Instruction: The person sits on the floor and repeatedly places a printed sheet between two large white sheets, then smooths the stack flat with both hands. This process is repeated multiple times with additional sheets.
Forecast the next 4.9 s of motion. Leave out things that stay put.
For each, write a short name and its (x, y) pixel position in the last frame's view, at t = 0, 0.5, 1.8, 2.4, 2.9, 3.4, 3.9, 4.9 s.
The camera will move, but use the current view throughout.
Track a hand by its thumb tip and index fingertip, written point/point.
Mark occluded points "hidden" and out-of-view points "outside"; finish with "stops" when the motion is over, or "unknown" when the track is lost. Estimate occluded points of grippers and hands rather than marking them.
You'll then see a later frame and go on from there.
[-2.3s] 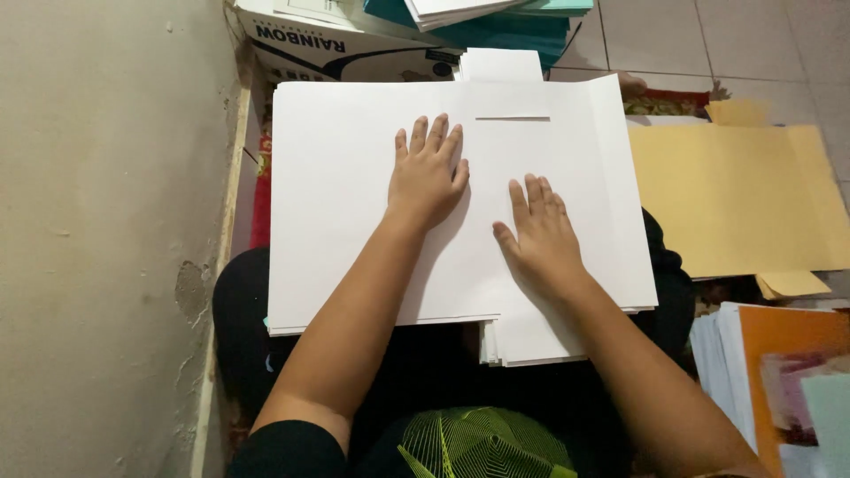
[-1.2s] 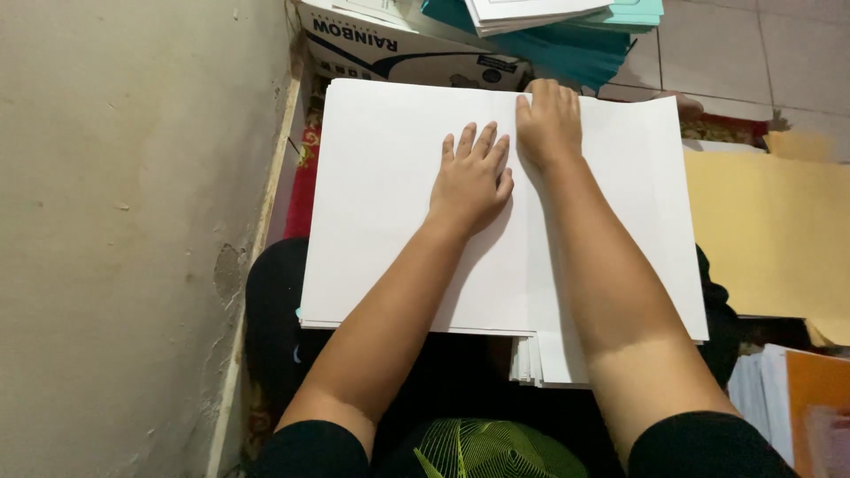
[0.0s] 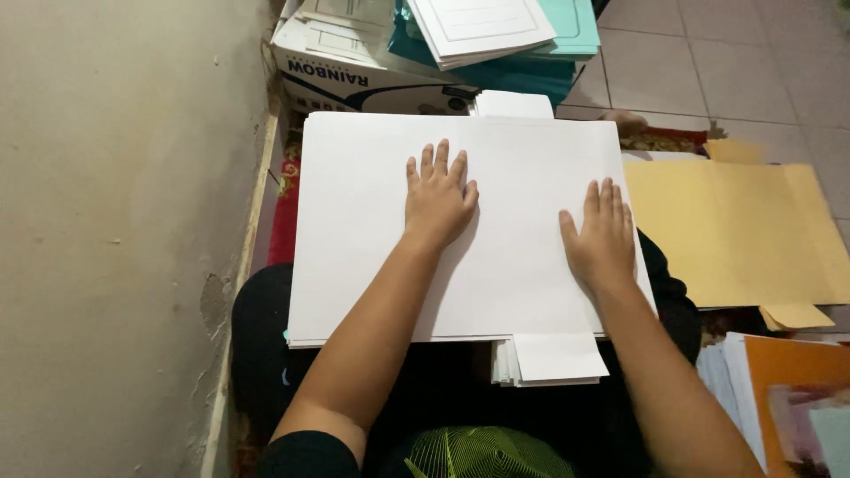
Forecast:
left hand: (471, 184)/(463, 155) (485, 320)/(478, 279) (483, 247)/(488, 214) (478, 247)/(483, 215) (473, 245)/(482, 215) (470, 243)/(479, 216) (341, 227)/(321, 237) (333, 238)/(314, 247)
right hand: (563, 212)/(593, 188) (560, 241)/(594, 213) (564, 233)/(593, 208) (566, 210)/(580, 213) (566, 214)/(581, 216) (568, 209)/(582, 208) (601, 218)/(606, 205) (603, 233)/(612, 213)

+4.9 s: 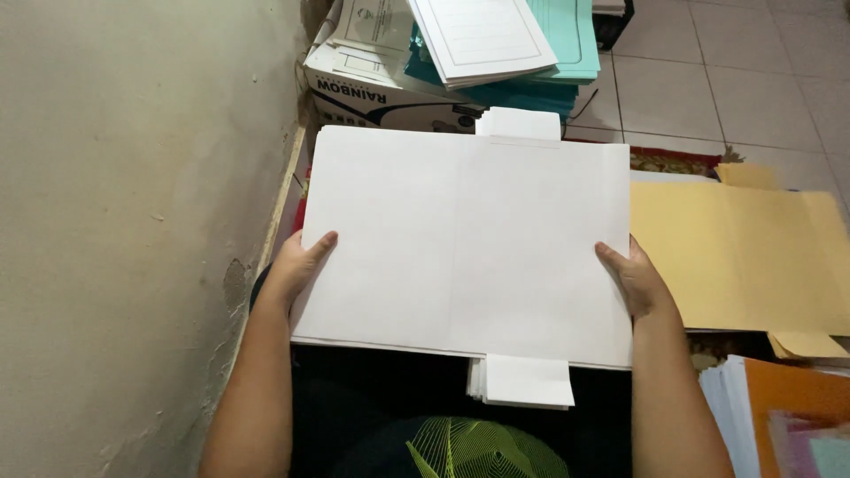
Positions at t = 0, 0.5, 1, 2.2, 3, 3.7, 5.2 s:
printed sheet with logo and lines: (481, 33) (481, 33) (481, 33) (481, 33) (481, 33) (481, 33) (478, 132)
left hand: (337, 230)/(323, 239) (349, 212)/(332, 224) (334, 211)/(321, 227) (321, 232)/(312, 243) (388, 265)/(363, 226) (448, 183)/(455, 166) (449, 158)/(448, 155)
right hand: (592, 241)/(604, 223) (582, 231)/(593, 220) (598, 238)/(607, 223) (590, 236)/(599, 227) (589, 239)/(624, 237) (484, 212)/(499, 188) (463, 260)/(464, 254)

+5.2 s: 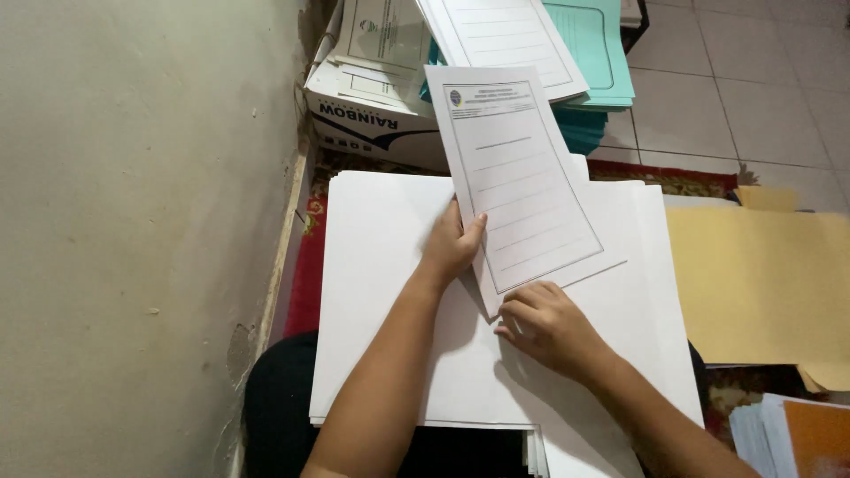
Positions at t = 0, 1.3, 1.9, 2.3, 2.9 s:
printed sheet with logo and lines: (521, 186) (578, 310) (577, 309) (578, 308) (570, 286)
left hand: (482, 210)/(477, 203) (505, 292)/(495, 245) (505, 297)/(497, 247) (506, 297)/(497, 248) (494, 286)/(497, 252)
right hand: (500, 324)/(500, 316) (639, 367)/(662, 308) (648, 365)/(669, 312) (640, 359)/(665, 309) (569, 353)/(554, 299)

